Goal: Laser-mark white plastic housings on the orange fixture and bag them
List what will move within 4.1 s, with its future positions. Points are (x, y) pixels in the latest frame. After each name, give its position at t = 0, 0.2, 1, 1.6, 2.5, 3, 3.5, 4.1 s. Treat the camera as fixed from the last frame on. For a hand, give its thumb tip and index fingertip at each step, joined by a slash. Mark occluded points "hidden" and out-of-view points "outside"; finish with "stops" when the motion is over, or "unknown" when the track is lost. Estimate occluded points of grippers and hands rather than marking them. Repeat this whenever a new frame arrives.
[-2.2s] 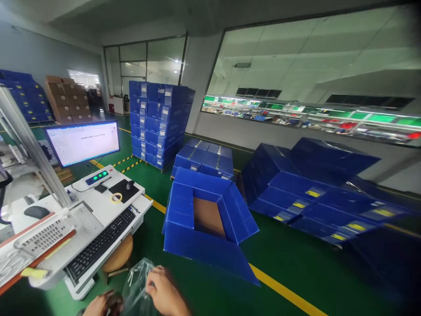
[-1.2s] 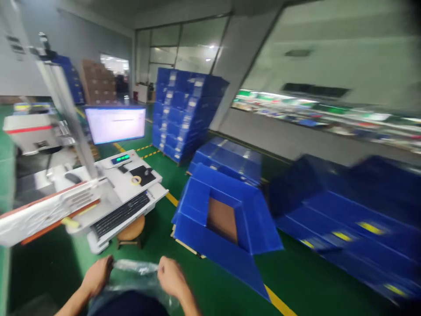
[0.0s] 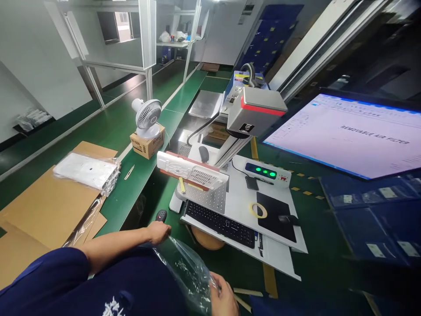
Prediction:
white plastic housing: (192, 171) (192, 171) (193, 156) (195, 156) (203, 182) (265, 305) outside outside
clear plastic bag: (186, 270) (187, 262) (203, 218) (202, 205) (207, 262) (210, 312) outside outside
left hand: (164, 240)/(168, 237) (166, 235)/(171, 221) (169, 168)/(162, 161) (169, 165)/(163, 163) (167, 197)/(169, 191) (166, 250)/(180, 234) (149, 265)/(175, 248) (159, 263)/(180, 244)
right hand: (211, 280)/(207, 276) (201, 259)/(201, 257) (216, 185)/(223, 190) (220, 185)/(221, 188) unknown

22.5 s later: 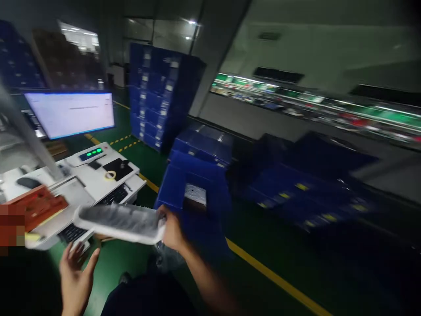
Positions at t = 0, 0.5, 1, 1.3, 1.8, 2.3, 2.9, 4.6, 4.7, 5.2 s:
white plastic housing: (120, 223) (140, 231) (129, 235) (124, 236) (74, 251) (49, 228) (37, 224) (18, 211) stops
clear plastic bag: (168, 257) (214, 263) (194, 269) (158, 247) (134, 236) (111, 219) (102, 222) (83, 217) stops
right hand: (149, 224)/(152, 217) (164, 237)/(165, 224) (180, 226)/(182, 221) (147, 222)/(154, 217) (109, 222)/(122, 218) (87, 211)/(101, 212) (79, 206)/(86, 202) (60, 194)/(72, 194) (61, 191)/(72, 193) (65, 189)/(70, 193)

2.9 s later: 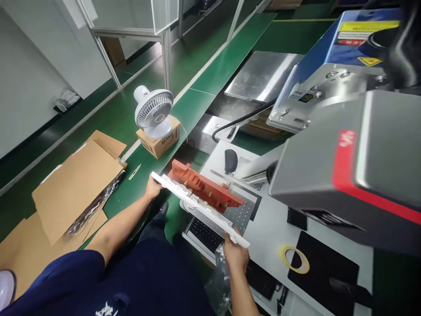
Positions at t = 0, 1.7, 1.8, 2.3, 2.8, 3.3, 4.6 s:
white plastic housing: (199, 209) (205, 186) stops
clear plastic bag: (218, 281) (218, 253) (219, 250) (219, 252) (219, 266) (218, 278) (219, 297)
left hand: (168, 186)/(158, 176) (174, 169)/(167, 160) (174, 166)/(167, 160) (175, 162)/(167, 162) (166, 191)/(163, 190) (153, 207)/(152, 206) (159, 219)/(158, 217)
right hand: (227, 231)/(234, 229) (235, 206)/(238, 210) (239, 206)/(239, 210) (242, 205)/(239, 208) unknown

